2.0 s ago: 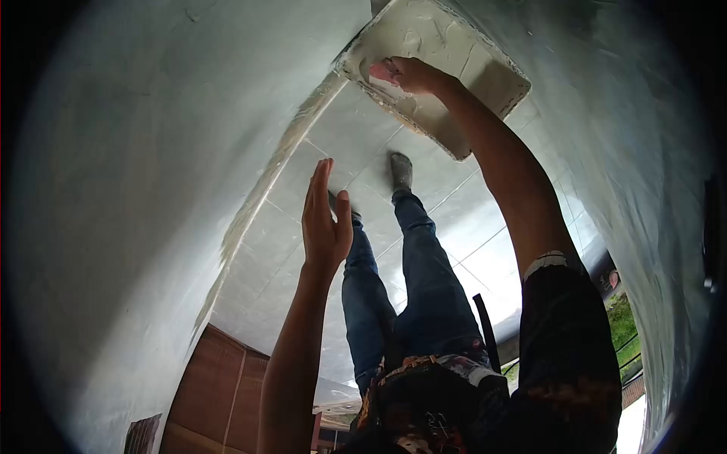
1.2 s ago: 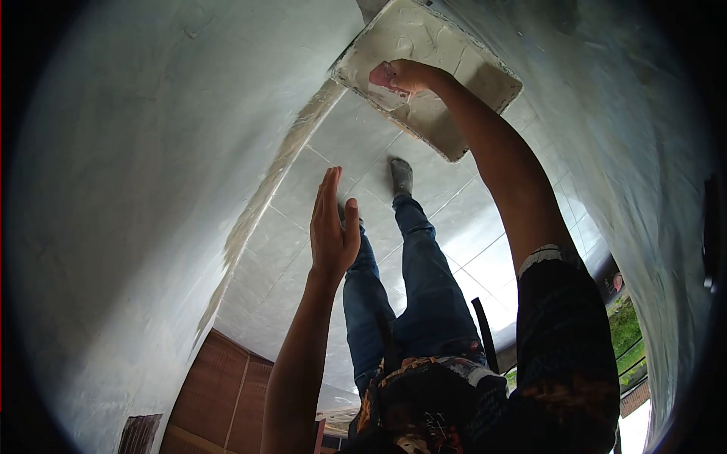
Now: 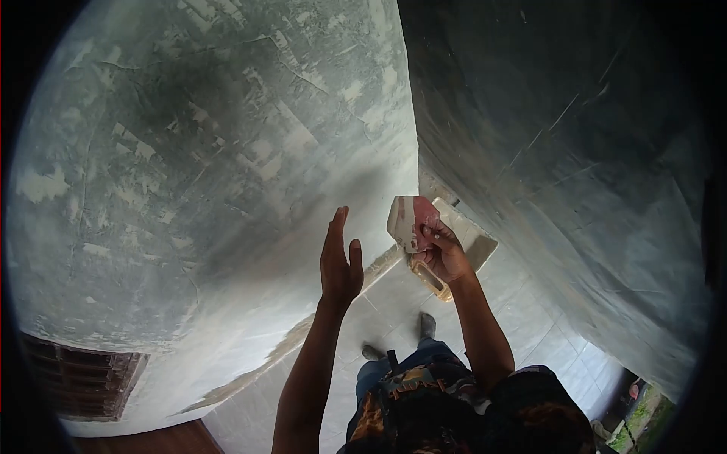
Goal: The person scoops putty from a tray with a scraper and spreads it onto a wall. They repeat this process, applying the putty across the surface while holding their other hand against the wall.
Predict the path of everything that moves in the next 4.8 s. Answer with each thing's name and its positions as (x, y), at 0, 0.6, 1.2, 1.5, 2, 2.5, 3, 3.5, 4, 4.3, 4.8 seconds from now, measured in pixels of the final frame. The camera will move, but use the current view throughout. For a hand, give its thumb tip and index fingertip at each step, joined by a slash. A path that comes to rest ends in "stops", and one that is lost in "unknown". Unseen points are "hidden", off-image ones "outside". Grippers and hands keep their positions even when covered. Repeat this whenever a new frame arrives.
pink plastic putty scraper: (413, 222) (284, 221) (61, 238) hidden hidden hidden hidden hidden hidden hidden hidden
left hand: (357, 240)/(343, 211) (161, 278)/(124, 219) unknown
right hand: (428, 231)/(420, 220) (299, 236)/(280, 215) (69, 274)/(68, 222) unknown

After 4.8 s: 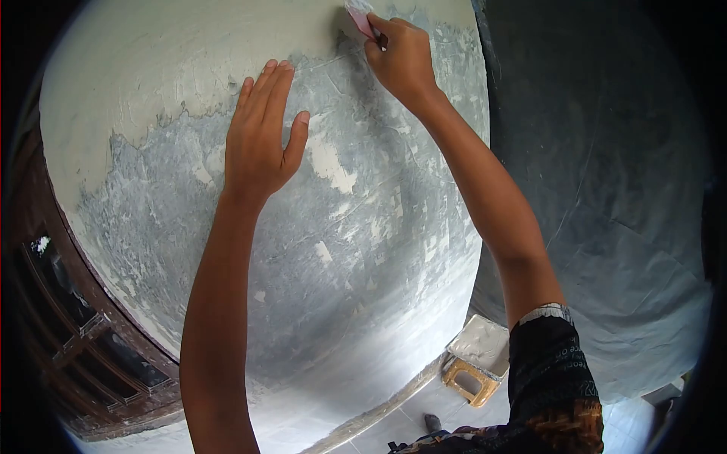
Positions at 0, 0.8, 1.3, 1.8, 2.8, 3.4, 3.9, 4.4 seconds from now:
pink plastic putty scraper: (361, 16) (327, 97) (322, 78) (333, 54) (361, 7) (350, 12) (346, 19) (353, 49)
left hand: (295, 112)/(289, 69) (280, 111)/(267, 69) unknown
right hand: (371, 39)/(366, 19) (345, 127)/(342, 111) (345, 103)/(335, 86) (355, 86)/(351, 73) (374, 37)/(371, 27) (364, 32)/(359, 21) (362, 38)/(355, 22) (368, 75)/(364, 63)

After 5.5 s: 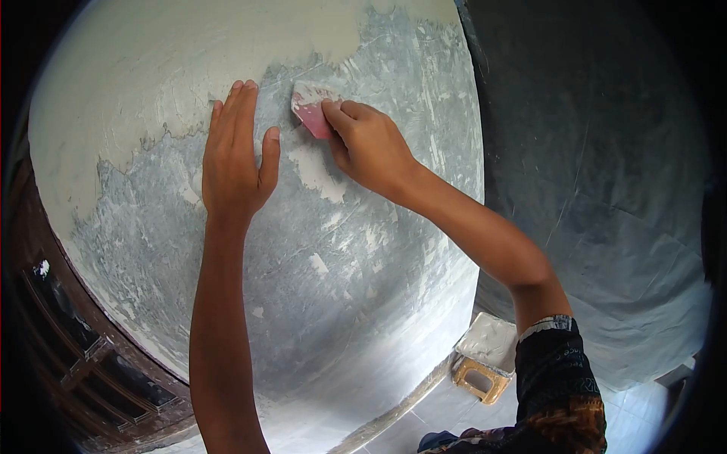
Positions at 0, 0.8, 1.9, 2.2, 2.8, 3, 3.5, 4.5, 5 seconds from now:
pink plastic putty scraper: (314, 109) (332, 50) (323, 113) (360, 41) (321, 122) (365, 130) (467, 179) (497, 330) (477, 363)
right hand: (339, 135)/(333, 118) (347, 76)/(344, 61) (347, 138)/(341, 117) (372, 64)/(373, 55) (347, 137)/(341, 121) (368, 155)/(366, 161) (476, 182)/(464, 192) (498, 335)/(497, 333) (478, 368)/(477, 367)

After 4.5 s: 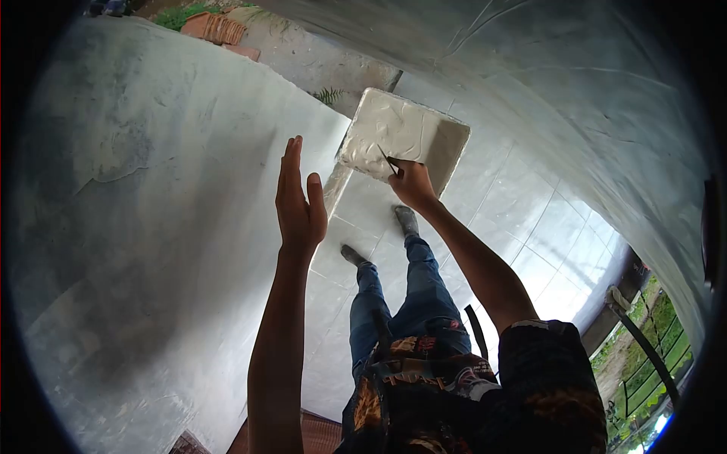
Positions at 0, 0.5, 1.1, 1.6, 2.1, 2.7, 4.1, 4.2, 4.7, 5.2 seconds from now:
pink plastic putty scraper: (390, 162) (376, 190) (401, 201) (427, 191) (374, 164) (368, 143) (390, 172) (390, 175) (351, 190) outside
left hand: (311, 172)/(299, 140) (325, 200)/(317, 178) (324, 216)/(315, 192) (325, 220)/(316, 198) unknown
right hand: (393, 176)/(389, 167) (378, 200)/(377, 196) (398, 206)/(397, 207) (424, 196)/(424, 195) (387, 165)/(386, 164) (376, 153)/(374, 143) (395, 169)/(393, 168) (397, 171)/(393, 171) (372, 195)/(356, 176) outside

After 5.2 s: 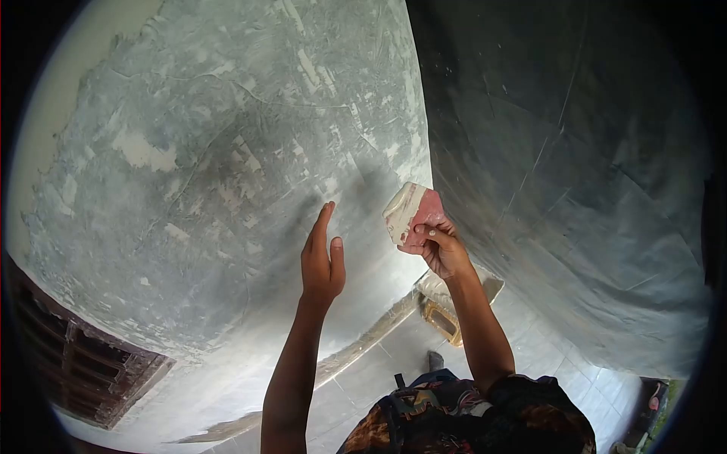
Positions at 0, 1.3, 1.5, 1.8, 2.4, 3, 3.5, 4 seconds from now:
pink plastic putty scraper: (413, 217) (245, 68) outside outside outside (177, 26) (172, 33) (173, 9)
left hand: (335, 238)/(327, 207) (101, 140)/(87, 96) (110, 86)/(92, 52) (137, 76)/(110, 46) (136, 79)/(109, 50) (133, 82)/(108, 55) stops
right hand: (419, 230)/(415, 218) (254, 74)/(246, 68) outside outside outside (203, 31)/(179, 16) (207, 41)/(175, 25) (206, 19)/(183, 3)

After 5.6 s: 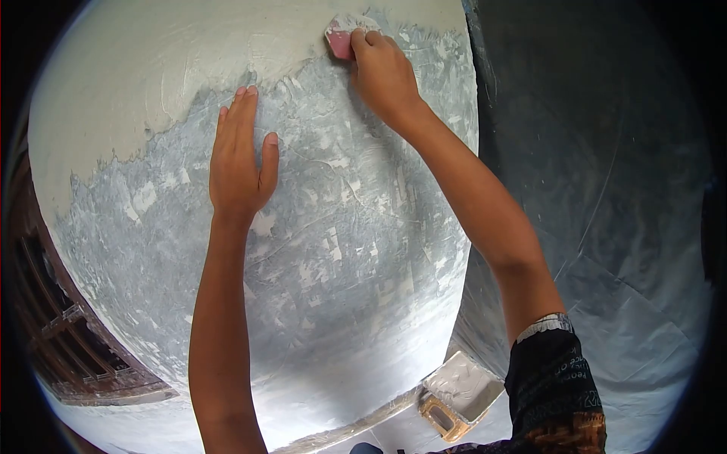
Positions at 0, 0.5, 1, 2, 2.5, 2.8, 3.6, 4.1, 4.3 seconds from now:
pink plastic putty scraper: (346, 36) (344, 51) (344, 66) (314, 99) (294, 106) (346, 23) (319, 37) (328, 27) (317, 73)
right hand: (361, 66)/(356, 51) (363, 80)/(352, 55) (361, 92)/(352, 70) (338, 103)/(332, 89) (322, 110)/(317, 97) (360, 50)/(358, 41) (336, 79)/(332, 61) (347, 55)/(342, 42) (339, 90)/(332, 77)

